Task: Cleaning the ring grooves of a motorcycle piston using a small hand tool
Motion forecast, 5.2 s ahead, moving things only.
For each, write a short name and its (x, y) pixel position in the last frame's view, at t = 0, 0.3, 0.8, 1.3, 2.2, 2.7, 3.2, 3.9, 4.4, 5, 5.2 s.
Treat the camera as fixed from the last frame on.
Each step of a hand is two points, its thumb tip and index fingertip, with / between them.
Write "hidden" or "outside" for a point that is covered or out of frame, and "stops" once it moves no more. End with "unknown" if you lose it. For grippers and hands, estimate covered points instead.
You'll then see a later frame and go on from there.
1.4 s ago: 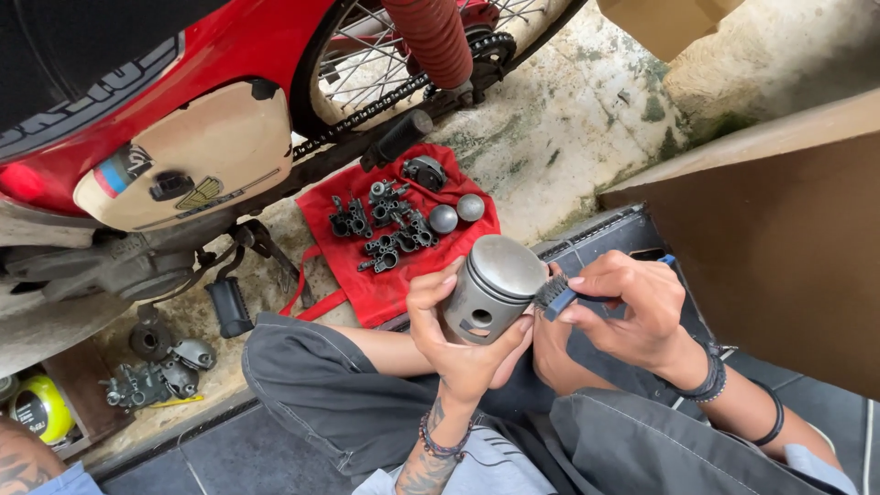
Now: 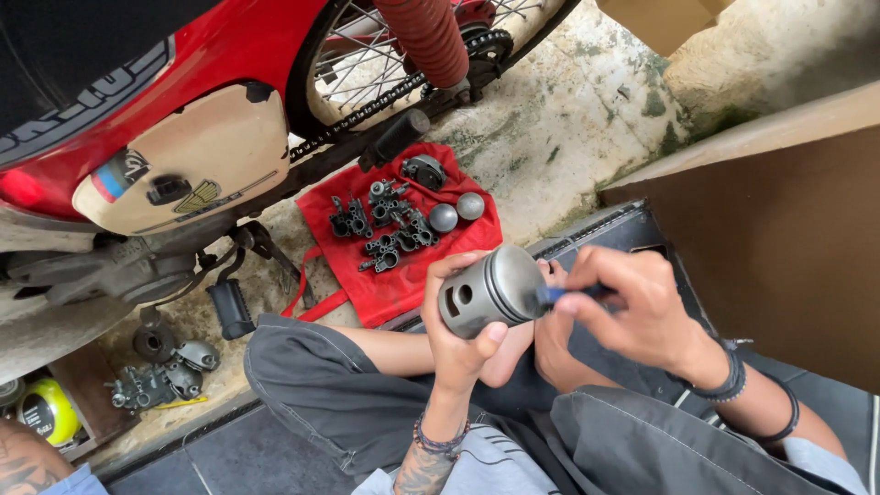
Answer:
silver metal piston: (492, 293) (501, 308) (500, 308) (503, 309) (460, 292) (462, 291) (459, 291) (450, 292) (482, 291) (480, 292) (508, 309)
small blue-handled wire brush: (588, 293) (585, 268) (582, 269) (585, 284) hidden hidden hidden hidden (572, 265) (594, 292) (596, 273)
left hand: (512, 325)/(475, 258) (524, 343)/(486, 275) (521, 342)/(488, 273) (520, 345)/(492, 276) (459, 314)/(447, 253) (460, 314)/(451, 262) (457, 312)/(450, 260) (435, 312)/(439, 263) (514, 332)/(470, 251) (512, 325)/(463, 260) (550, 350)/(502, 273)
right hand: (557, 295)/(568, 291) (553, 267)/(565, 263) (552, 272)/(567, 271) (556, 287)/(563, 282) (549, 261)/(556, 256) (543, 266)/(530, 278) (538, 266)/(522, 287) (542, 267)/(529, 282) (545, 267)/(542, 261) (547, 298)/(551, 292) (560, 276)/(560, 270)

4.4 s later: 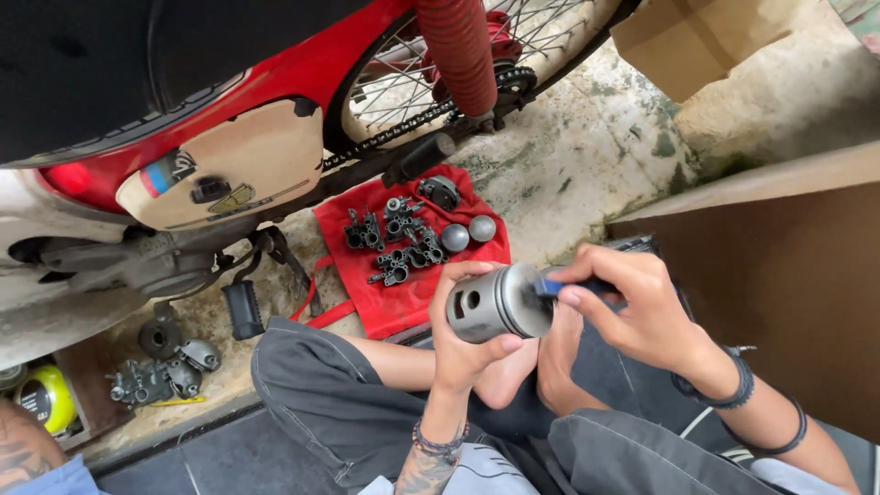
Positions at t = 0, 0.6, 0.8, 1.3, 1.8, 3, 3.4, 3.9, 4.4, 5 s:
silver metal piston: (499, 304) (497, 305) (523, 323) (519, 324) (506, 331) (492, 311) (498, 315) (500, 321) stops
small blue-handled wire brush: (586, 286) (606, 313) (609, 294) (605, 302) (597, 309) (605, 318) (600, 336) (603, 340) (609, 335) (621, 322)
left hand: (528, 344)/(489, 266) (526, 339)/(482, 274) (561, 365)/(519, 289) (553, 366)/(515, 291) (536, 375)/(504, 295) (511, 350)/(482, 282) (521, 358)/(489, 287) (523, 366)/(492, 291) stops
right hand: (560, 286)/(557, 281) (561, 316)/(564, 311) (575, 295)/(574, 290) (580, 300)/(578, 294) (578, 309)/(578, 307) (568, 317)/(574, 315) (556, 349)/(563, 341) (561, 353)/(566, 346) (564, 349)/(568, 341) (576, 327)/(581, 322)

